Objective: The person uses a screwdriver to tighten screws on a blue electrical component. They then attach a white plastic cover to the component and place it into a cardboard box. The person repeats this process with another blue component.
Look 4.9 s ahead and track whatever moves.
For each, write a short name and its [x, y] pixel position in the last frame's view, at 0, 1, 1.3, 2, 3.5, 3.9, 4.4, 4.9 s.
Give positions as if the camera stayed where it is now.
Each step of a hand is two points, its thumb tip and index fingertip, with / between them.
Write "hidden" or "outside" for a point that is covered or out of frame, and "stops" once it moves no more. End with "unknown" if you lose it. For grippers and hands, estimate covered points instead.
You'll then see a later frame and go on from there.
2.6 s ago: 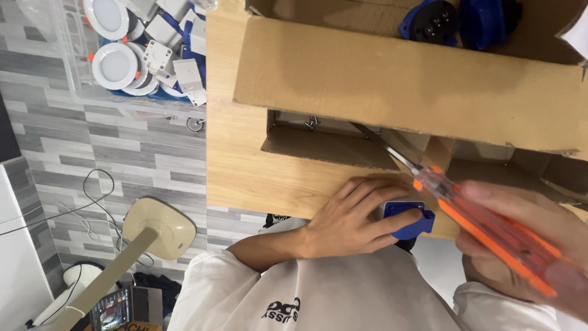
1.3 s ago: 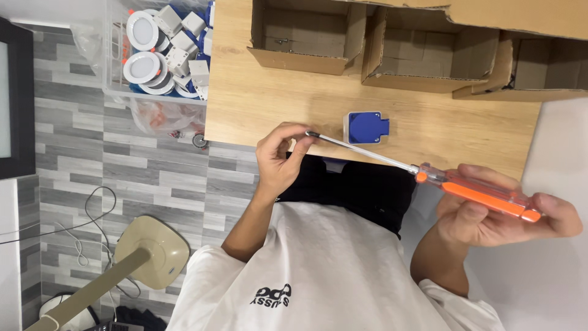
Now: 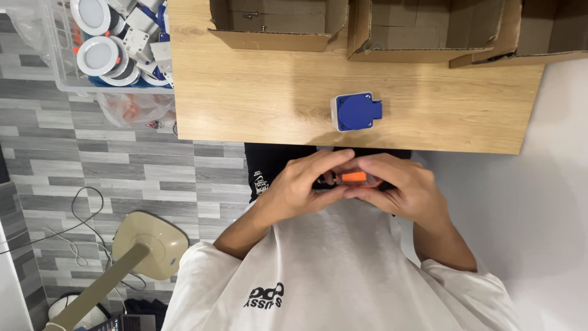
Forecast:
orange-handled screwdriver: [350, 177] [321, 132] [350, 137] [390, 137] [381, 175] [371, 134] [377, 136] [372, 127]
blue socket with white base: [356, 112] [355, 109] [357, 109] [367, 103] [370, 102] [353, 109] stops
left hand: [350, 186]/[349, 151] [326, 145]/[302, 98] [336, 145]/[340, 119] [387, 149]/[415, 162] [379, 171]/[417, 161] [405, 188]/[407, 144] [401, 194]/[409, 149] [368, 157]/[403, 144]
right hand: [350, 193]/[361, 163] [359, 128]/[368, 85] [359, 128]/[367, 87] stops

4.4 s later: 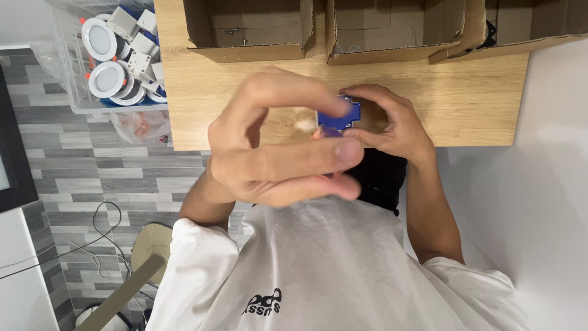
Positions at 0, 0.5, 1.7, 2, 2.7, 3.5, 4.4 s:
orange-handled screwdriver: [326, 136] [318, 128] [324, 141] [322, 148] [329, 144] [336, 157] [320, 140]
left hand: [355, 189]/[353, 146] [320, 156]/[345, 141] [344, 180]/[348, 151] [339, 151]/[341, 155] [325, 151]/[345, 157] [338, 148]/[335, 125] [335, 145]/[337, 92]

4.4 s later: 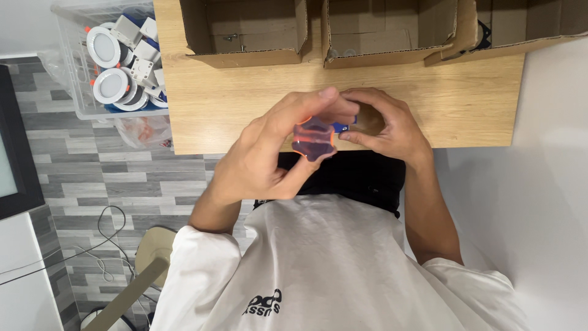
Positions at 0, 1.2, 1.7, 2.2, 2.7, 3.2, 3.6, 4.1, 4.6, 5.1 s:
orange-handled screwdriver: [313, 140] [307, 156] [320, 155] [322, 157] [316, 150] [308, 157] [316, 148] [308, 141] [315, 148] [342, 178]
left hand: [329, 145]/[327, 92] [333, 151]/[327, 118] [316, 129]/[330, 137] [321, 133]/[327, 130] [326, 136]/[333, 135] [337, 157]/[328, 130] [334, 141]/[327, 132] [331, 143]/[322, 106] [336, 157]/[322, 111] [342, 171]/[355, 157]

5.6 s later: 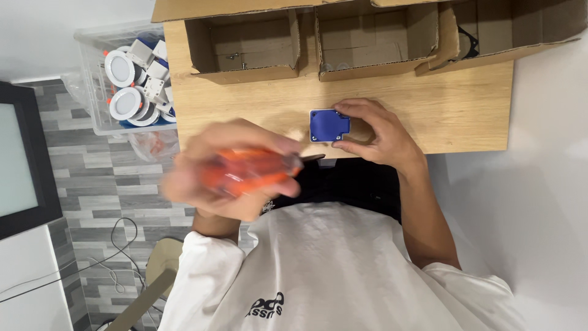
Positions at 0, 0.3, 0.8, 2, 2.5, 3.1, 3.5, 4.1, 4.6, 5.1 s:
orange-handled screwdriver: [257, 169] [155, 142] [108, 111] [149, 50] [137, 104] [175, 213] [228, 235] [228, 222] [229, 207] [236, 201]
blue socket with white base: [329, 126] [329, 127] [335, 117] [341, 137] [333, 118] [325, 109] stops
small metal screw: hidden hidden hidden hidden [230, 31] [296, 154] [326, 199] [325, 178] [331, 175] [316, 164]
left hand: [206, 169]/[285, 154] [184, 137]/[10, 182] [110, 120]/outside [190, 71]/[92, 31] [168, 108]/[46, 135] [186, 214]/[67, 264] [239, 236]/[136, 262] [240, 223]/[145, 242] [238, 209]/[148, 221] [238, 202]/[160, 208]
right hand: [333, 146]/[338, 110] [335, 148]/[339, 109] [337, 135]/[345, 100] [346, 153]/[364, 124] [338, 138]/[350, 102] [355, 155]/[360, 140] [331, 192]/[330, 170] [325, 181]/[326, 174] [328, 178]/[334, 175] [338, 179]/[343, 181]

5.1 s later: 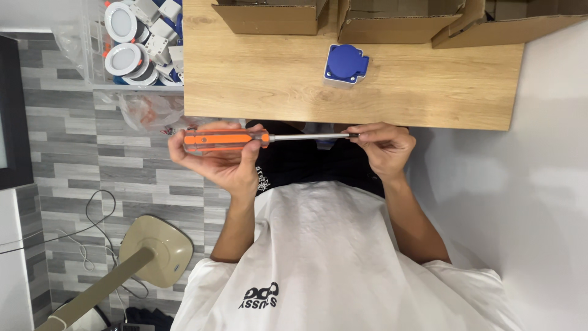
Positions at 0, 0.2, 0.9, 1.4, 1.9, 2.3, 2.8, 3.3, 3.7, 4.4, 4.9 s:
orange-handled screwdriver: [253, 139] [253, 134] [193, 104] [203, 69] [257, 33] [282, 17] [306, 11] [309, 9] [313, 18] [309, 5] outside
blue socket with white base: [345, 64] [345, 64] [345, 70] [340, 83] stops
small metal screw: [334, 117] [329, 109] [309, 79] [313, 60] [329, 40] [330, 34] [328, 31] hidden hidden hidden hidden
left hand: [255, 139]/[173, 132] [250, 135]/[173, 130] [189, 105]/[102, 112] [230, 82]/[105, 50] [290, 68]/outside [308, 63]/outside [330, 66]/outside [294, 14]/outside [329, 47]/outside [303, 17]/outside [307, 15]/outside
right hand: [353, 137]/[359, 138] [351, 132]/[356, 136] [312, 89]/[349, 47] [334, 103]/[337, 55] [335, 100]/[347, 46] [337, 102]/[345, 45] [334, 104]/[344, 48] [338, 102]/[346, 51] stops

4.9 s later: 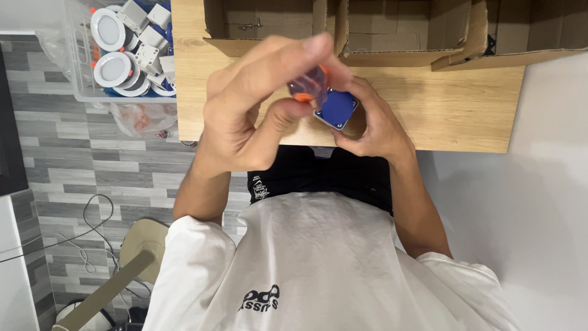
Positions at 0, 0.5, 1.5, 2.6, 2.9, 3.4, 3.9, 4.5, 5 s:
orange-handled screwdriver: [309, 86] [307, 95] [313, 80] [341, 109] [335, 64] [346, 92] [335, 81] [323, 76] [336, 99]
left hand: [301, 101]/[321, 38] [336, 119]/[321, 54] [314, 100]/[310, 35] [333, 115]/[348, 70] [344, 103]/[325, 46] [326, 106]/[332, 93] [331, 110]/[328, 95] [338, 107]/[331, 94] [325, 107]/[337, 110]
right hand: [333, 131]/[339, 83] [333, 132]/[335, 83] [335, 132]/[335, 85] [329, 131]/[329, 105] [336, 129]/[335, 81] [330, 133]/[338, 90] [330, 131]/[339, 82] stops

